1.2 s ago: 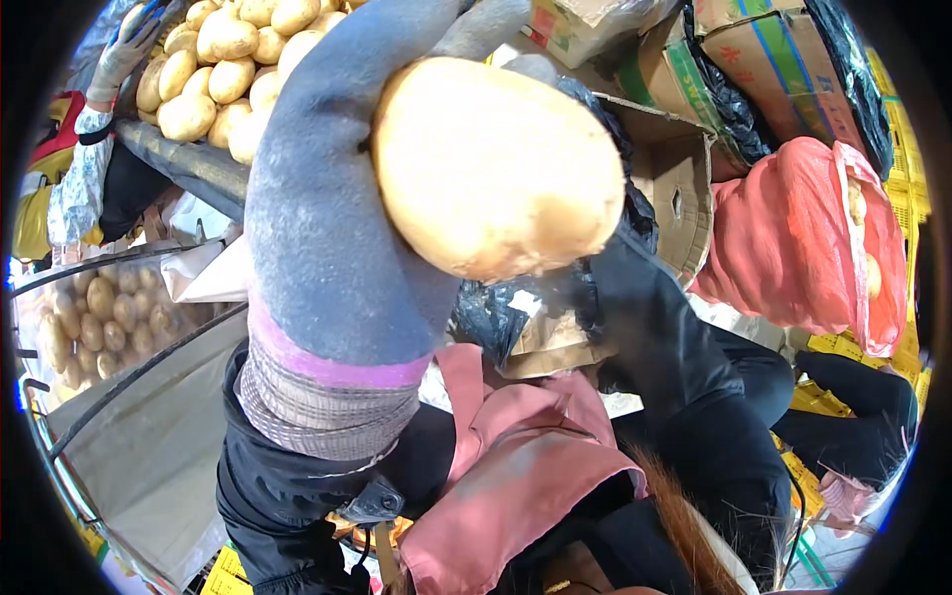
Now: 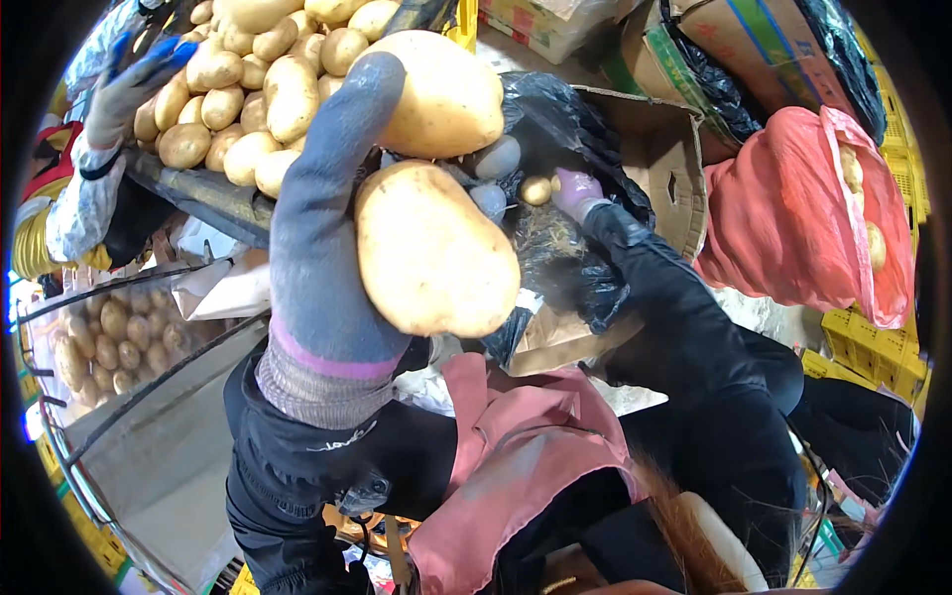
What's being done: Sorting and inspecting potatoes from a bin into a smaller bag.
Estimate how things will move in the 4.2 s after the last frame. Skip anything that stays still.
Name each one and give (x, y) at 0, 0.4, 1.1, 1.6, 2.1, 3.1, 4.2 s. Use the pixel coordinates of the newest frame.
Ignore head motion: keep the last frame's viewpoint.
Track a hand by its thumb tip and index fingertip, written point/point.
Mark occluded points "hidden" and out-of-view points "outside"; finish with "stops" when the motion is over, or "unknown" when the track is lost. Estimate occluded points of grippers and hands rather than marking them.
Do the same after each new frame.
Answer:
large oblong potato: (436, 250) (484, 278) (377, 135) (556, 362) (556, 414) hidden hidden
large oval potato: (433, 94) (524, 118) (306, 67) (574, 291) (572, 321) hidden hidden
small round potato: hidden hidden (639, 326) (656, 342) (641, 317) hidden hidden
left hand: (350, 81)/(436, 71) (491, 107)/(501, 56) (293, 58)/(406, 42) (546, 270)/(602, 282) (500, 318)/(607, 299) (350, 90)/(308, 69) (408, 119)/(423, 58)
right hand: (557, 188)/(554, 169) (528, 205)/(519, 180) (637, 290)/(609, 266) (662, 313)/(667, 237) (689, 355)/(680, 241) (556, 251)/(542, 229) (498, 207)/(494, 192)

